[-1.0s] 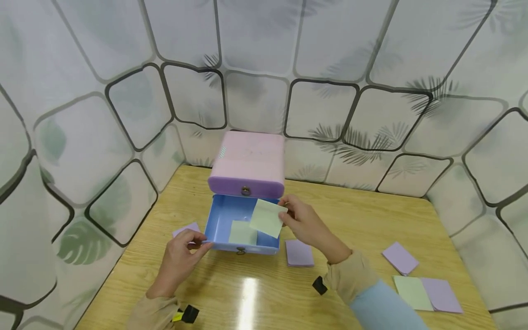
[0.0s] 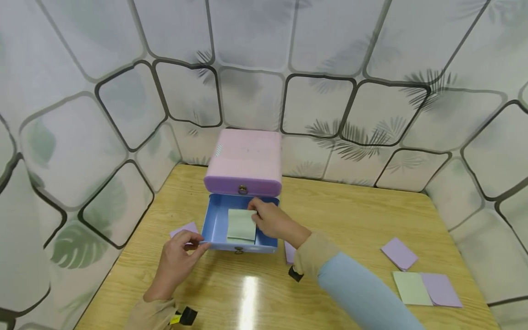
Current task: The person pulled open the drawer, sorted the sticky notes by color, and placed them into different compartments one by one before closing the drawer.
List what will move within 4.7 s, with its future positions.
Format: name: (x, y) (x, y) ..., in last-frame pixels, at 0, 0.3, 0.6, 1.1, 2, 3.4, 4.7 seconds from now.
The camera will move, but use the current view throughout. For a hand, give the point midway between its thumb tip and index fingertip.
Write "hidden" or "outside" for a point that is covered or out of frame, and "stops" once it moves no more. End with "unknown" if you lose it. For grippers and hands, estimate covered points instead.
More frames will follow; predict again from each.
right hand: (249, 212) (249, 211) (251, 211) (250, 216) (250, 223) (285, 213) (384, 264)

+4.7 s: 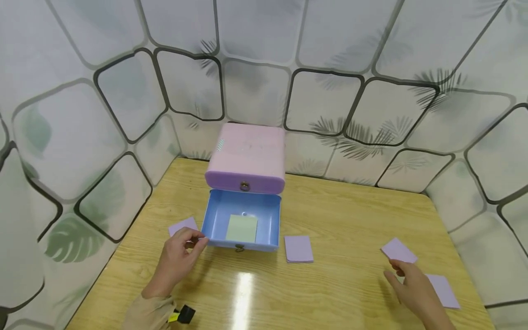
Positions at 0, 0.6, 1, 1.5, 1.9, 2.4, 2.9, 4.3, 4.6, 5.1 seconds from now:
green sticky note pad: hidden (407, 282) (408, 283) (396, 280) (389, 278) (378, 278) (364, 275) (343, 266) stops
purple sticky note pad: (398, 252) (398, 252) (398, 252) (395, 254) (392, 255) stops
right hand: (385, 265) (392, 284) (395, 286) (383, 282) (376, 281) (367, 280) (354, 277) (345, 252) (343, 255) (342, 260)

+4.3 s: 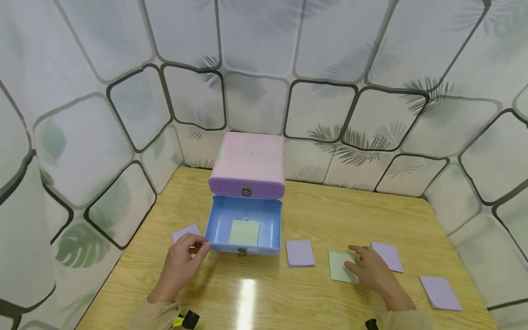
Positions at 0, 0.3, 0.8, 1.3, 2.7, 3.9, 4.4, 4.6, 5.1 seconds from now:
green sticky note pad: (343, 267) (343, 267) (343, 266) (343, 267) (339, 261) (302, 229) (281, 218) (270, 218) (259, 220)
right hand: (345, 255) (343, 257) (343, 262) (343, 263) (340, 247) (307, 217) (286, 208) (277, 208) (264, 208)

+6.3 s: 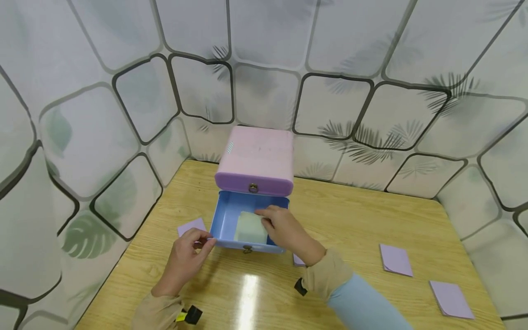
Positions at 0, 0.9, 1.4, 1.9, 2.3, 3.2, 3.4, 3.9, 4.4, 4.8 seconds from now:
right hand: (258, 215) (256, 222) (254, 223) (253, 223) (253, 222) (284, 229) (288, 240) (286, 251) stops

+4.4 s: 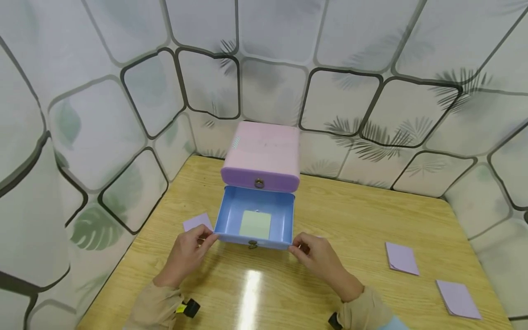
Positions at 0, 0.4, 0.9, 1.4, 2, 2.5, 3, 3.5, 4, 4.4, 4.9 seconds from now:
blue plastic drawer: (255, 219) (255, 218) (255, 216) (256, 212) (258, 206) (259, 202) (259, 200) stops
left hand: (216, 238) (215, 234) (214, 231) (216, 224) (221, 212) (223, 205) (224, 198) (225, 195) stops
right hand: (291, 248) (291, 245) (291, 241) (292, 233) (293, 221) (293, 213) (294, 206) (294, 203) stops

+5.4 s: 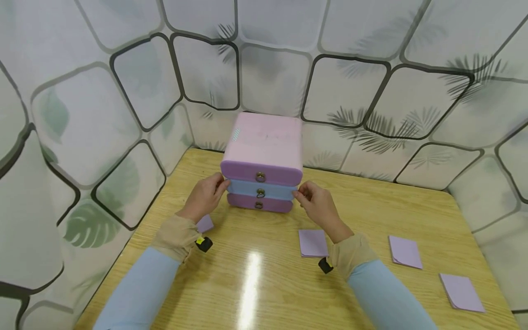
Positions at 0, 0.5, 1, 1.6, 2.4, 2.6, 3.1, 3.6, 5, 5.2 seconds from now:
left hand: (227, 185) (229, 184) (226, 185) (230, 160) (266, 154) (267, 154) (266, 156) stops
right hand: (296, 194) (295, 191) (296, 193) (266, 217) (261, 211) (259, 211) (257, 210) (258, 212) (258, 218) (257, 220)

